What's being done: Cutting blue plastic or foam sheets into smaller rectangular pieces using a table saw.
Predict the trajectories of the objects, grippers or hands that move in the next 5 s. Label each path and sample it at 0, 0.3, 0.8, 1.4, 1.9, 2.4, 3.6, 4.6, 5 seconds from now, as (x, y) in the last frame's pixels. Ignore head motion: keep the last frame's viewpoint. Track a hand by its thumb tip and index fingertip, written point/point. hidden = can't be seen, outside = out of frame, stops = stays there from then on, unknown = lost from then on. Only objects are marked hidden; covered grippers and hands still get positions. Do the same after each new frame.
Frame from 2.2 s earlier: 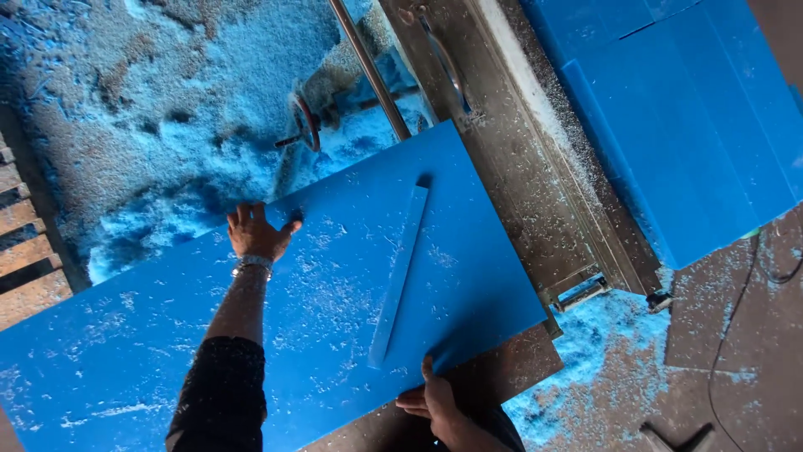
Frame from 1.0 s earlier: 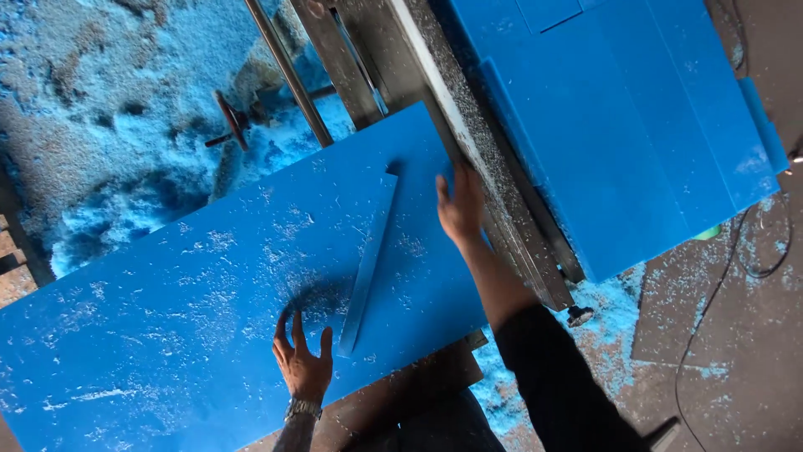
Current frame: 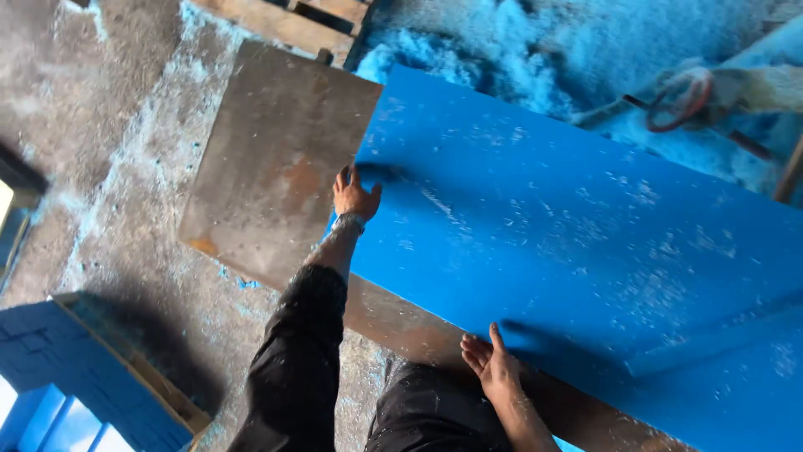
large blue plastic sheet: (583, 245) (580, 264) (542, 273) (530, 271) (551, 294) (546, 293) (559, 288) (554, 283) (553, 277)
narrow blue push stick: (721, 342) (721, 342) (721, 342) (721, 342) (746, 374) outside outside outside outside
rusty metal sliding saw table: (301, 201) (301, 201) (301, 201) (301, 201) (301, 201) (464, 439) (453, 430) (457, 422) (455, 414)
left hand: (376, 187)/(352, 169) (359, 181)/(336, 171) (362, 193)/(340, 187) (356, 196)/(328, 187) (531, 365)/(539, 334) (573, 415)/(608, 372) (572, 409)/(600, 360) (569, 395)/(602, 354) (568, 390)/(602, 348)
right hand: (495, 330)/(471, 342) (497, 341)/(465, 350) (523, 367)/(484, 374) (513, 367)/(483, 379) (625, 376)/(658, 399) outside outside outside outside

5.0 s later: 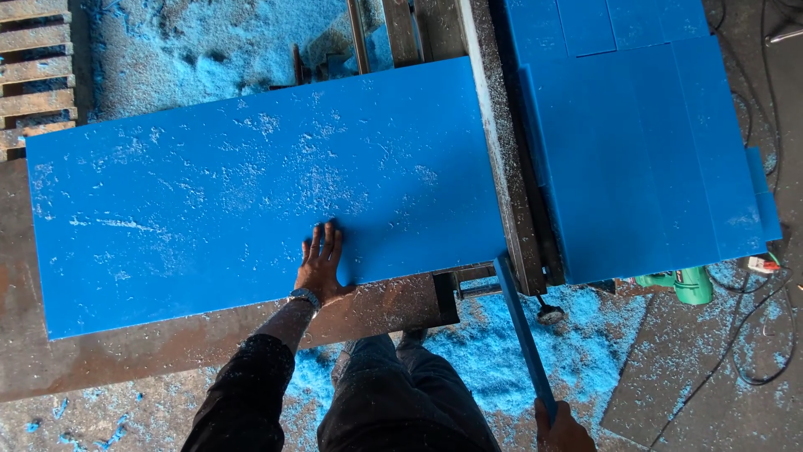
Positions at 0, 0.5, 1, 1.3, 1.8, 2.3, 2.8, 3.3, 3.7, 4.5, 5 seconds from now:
large blue plastic sheet: (270, 201) (270, 193) (269, 183) (271, 172) (269, 166) (267, 162) (265, 157) (271, 151) (264, 144) (238, 128) (211, 97)
narrow blue push stick: (526, 339) (525, 331) (526, 321) (525, 311) (523, 299) (523, 278) (523, 261) (521, 247) (517, 242) (521, 168) (357, 123)
rectangular blue plastic strip: hidden hidden hidden hidden hidden hidden hidden hidden (437, 84) (442, 26) outside
rusty metal sliding saw table: (201, 339) (200, 336) (204, 328) (205, 322) (204, 317) (204, 308) (199, 301) (210, 295) (212, 288) (215, 257) (203, 218)
left hand: (354, 283)/(339, 231) (354, 280)/(339, 226) (353, 272)/(336, 217) (354, 266)/(336, 211) (352, 259)/(332, 204) (353, 247)/(333, 193) (358, 237)/(330, 184) (354, 230)/(329, 178) (349, 224)/(325, 174) (341, 203)/(319, 149) (337, 157)/(309, 108)
right hand: (536, 407)/(550, 415) (537, 401)/(550, 412) (538, 388)/(550, 403) (538, 381)/(551, 395) (538, 366)/(552, 380) (540, 343)/(557, 344) (544, 322)/(561, 326) (544, 310)/(561, 320) (539, 303)/(554, 319) (534, 218)/(551, 237) (369, 155)/(383, 157)

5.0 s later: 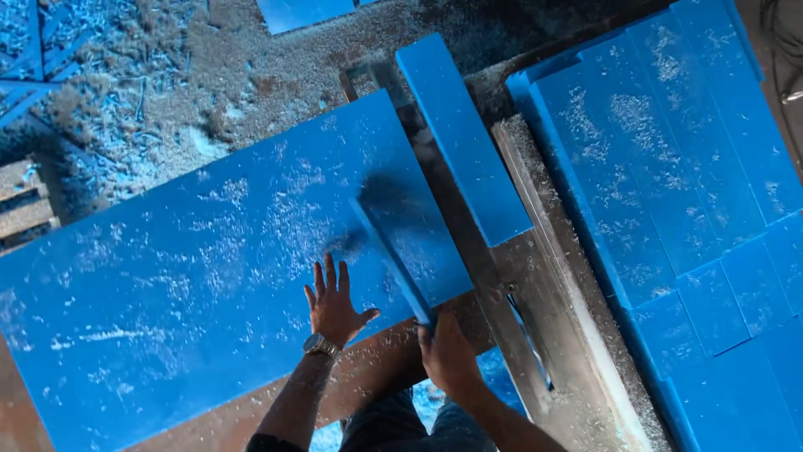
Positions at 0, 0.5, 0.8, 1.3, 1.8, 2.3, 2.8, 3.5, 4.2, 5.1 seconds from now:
large blue plastic sheet: (232, 276) (228, 256) (234, 262) (245, 272) (246, 263) (272, 309) (268, 340) (280, 358) (276, 382) (259, 417)
narrow blue push stick: (393, 264) (357, 233) stops
rectangular blue plastic strip: (462, 141) (446, 124) (449, 134) (507, 149) (670, 352) (654, 319) (646, 310) (644, 299) (634, 262) (634, 262)
rusty metal sliding saw table: (245, 421) (375, 367) (375, 367) (375, 367) (375, 367) (375, 367) (392, 418) (409, 422) outside outside
left hand: (378, 313)/(341, 264) (387, 302)/(335, 248) (392, 299)/(339, 247) (379, 312)/(347, 250) (364, 315)/(332, 254) (388, 348)/(354, 289) (397, 377)/(362, 319) (409, 395)/(371, 337) (411, 417)/(384, 364) outside/(379, 419)
right hand: (424, 331)/(438, 326) (437, 154)/(474, 115) (433, 150)/(484, 120) (492, 190)/(551, 151) (642, 364)/(695, 334) (625, 340)/(677, 313) (622, 325)/(677, 302) (618, 313)/(673, 287) outside/(523, 447) (471, 437)/outside

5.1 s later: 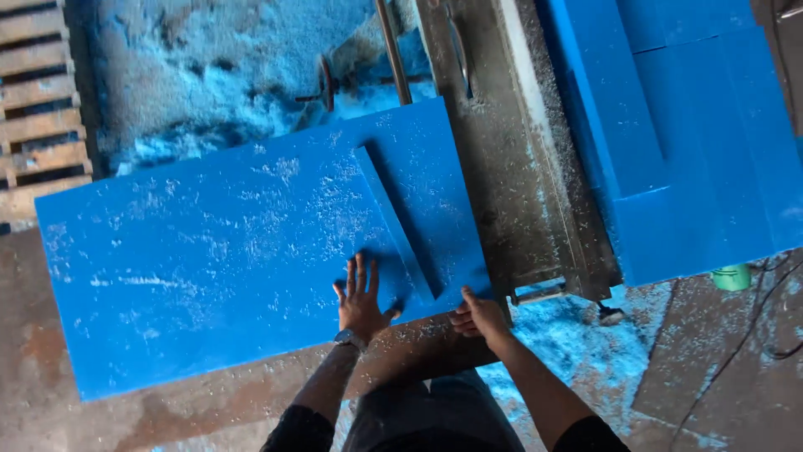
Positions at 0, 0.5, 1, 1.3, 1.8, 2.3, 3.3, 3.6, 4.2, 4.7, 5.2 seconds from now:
large blue plastic sheet: (263, 245) (305, 235) (354, 242) (286, 263) (316, 252) (300, 245) (306, 239) (298, 234) (331, 246) (325, 245) (337, 247)
rusty metal sliding saw table: (245, 402) (387, 394) stops
left hand: (397, 305)/(373, 263) (233, 295)/(226, 279) (142, 252)/(111, 249) (92, 260)/(73, 279) (116, 267)/(118, 272) (290, 277)/(262, 260) (360, 303)/(347, 279) (356, 300)/(346, 281) (194, 303)/(170, 281) (133, 267)/(116, 271) (136, 262)/(137, 276)
right hand: (461, 290)/(455, 316) (473, 295)/(470, 314) (506, 312)/(501, 331) (486, 323)/(479, 344) (515, 315)/(506, 337) (483, 188)/(506, 171) (480, 121)/(497, 109) (507, 230)/(529, 225) (533, 319)/(533, 326) (522, 299)/(506, 322) (536, 293)/(519, 316)

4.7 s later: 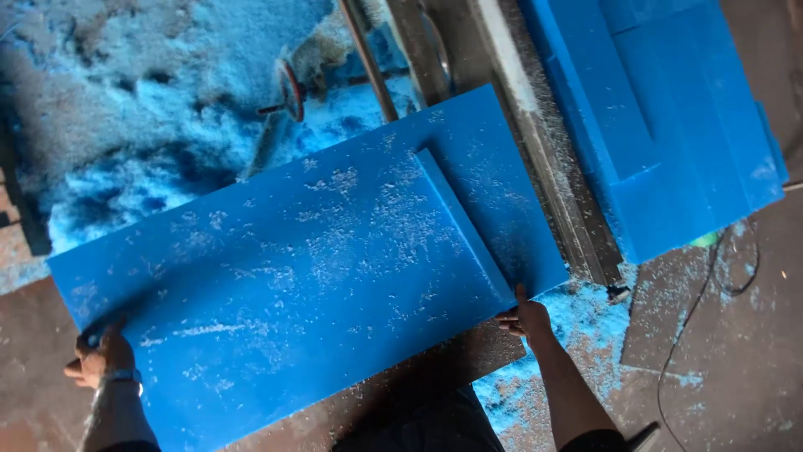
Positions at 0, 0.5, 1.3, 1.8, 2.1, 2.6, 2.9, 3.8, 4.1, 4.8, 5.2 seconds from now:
large blue plastic sheet: (320, 264) (332, 264) (341, 241) (339, 259) (321, 256) (319, 250) (319, 250) (323, 244) (326, 241) (320, 229) (313, 225)
narrow blue push stick: (465, 227) (465, 227) (465, 227) (479, 235) (534, 313) (615, 360) (610, 360) (596, 346) (595, 345) (602, 337) (602, 328)
rusty metal sliding saw table: (345, 414) (345, 414) (345, 414) (345, 414) outside outside outside outside outside outside outside
left hand: (108, 324)/(88, 333) (112, 319)/(113, 333) (204, 293)/(157, 287) (432, 340)/(410, 299) (420, 336)/(400, 296) (421, 331)/(395, 292) (424, 336)/(396, 295) (416, 328)/(390, 286) (418, 325)/(389, 284) (417, 316)/(388, 275) (418, 309)/(386, 269)
right hand: (521, 287)/(509, 310) (533, 280)/(519, 303) (521, 272)/(546, 287) (499, 297)/(509, 293) (552, 366)/(553, 376) (627, 417)/(637, 425) (621, 413)/(633, 422) (610, 400)/(622, 408) (608, 398)/(621, 406) (612, 392)/(624, 397) (613, 382)/(626, 392)

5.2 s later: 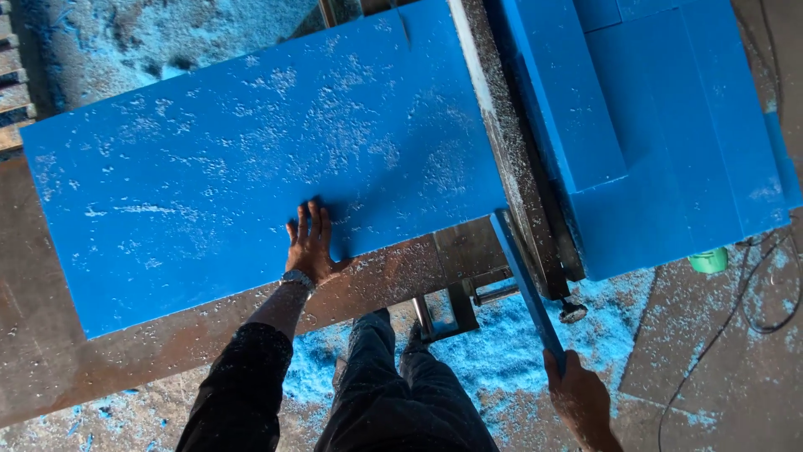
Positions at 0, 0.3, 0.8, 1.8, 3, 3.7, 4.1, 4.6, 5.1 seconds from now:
large blue plastic sheet: (270, 166) (270, 150) (260, 132) (254, 125) (216, 116) (185, 75) (180, 72) (174, 51) (195, 68)
narrow blue push stick: (528, 290) (527, 273) (520, 244) (514, 210) (492, 162) (363, 77) (302, 30) stops
rectangular blue plastic strip: hidden hidden hidden (427, 53) (402, 23) outside outside outside outside
rusty metal sliding saw table: (194, 339) (202, 318) (193, 299) (188, 276) (169, 249) (130, 175) (139, 145) stops
left hand: (355, 257)/(324, 210) (352, 242)/(321, 194) (344, 222)/(313, 174) (344, 202)/(306, 154) (326, 172)/(290, 127) (294, 121)/(262, 87) (299, 91)/(270, 27) (296, 72)/(260, 9) (302, 80)/(271, 27)
right hand: (546, 359)/(561, 374) (544, 341)/(561, 353) (540, 310)/(557, 322) (538, 272)/(553, 283) (513, 216)/(530, 233) (384, 125)/(404, 148) (326, 49)/(347, 27) outside outside

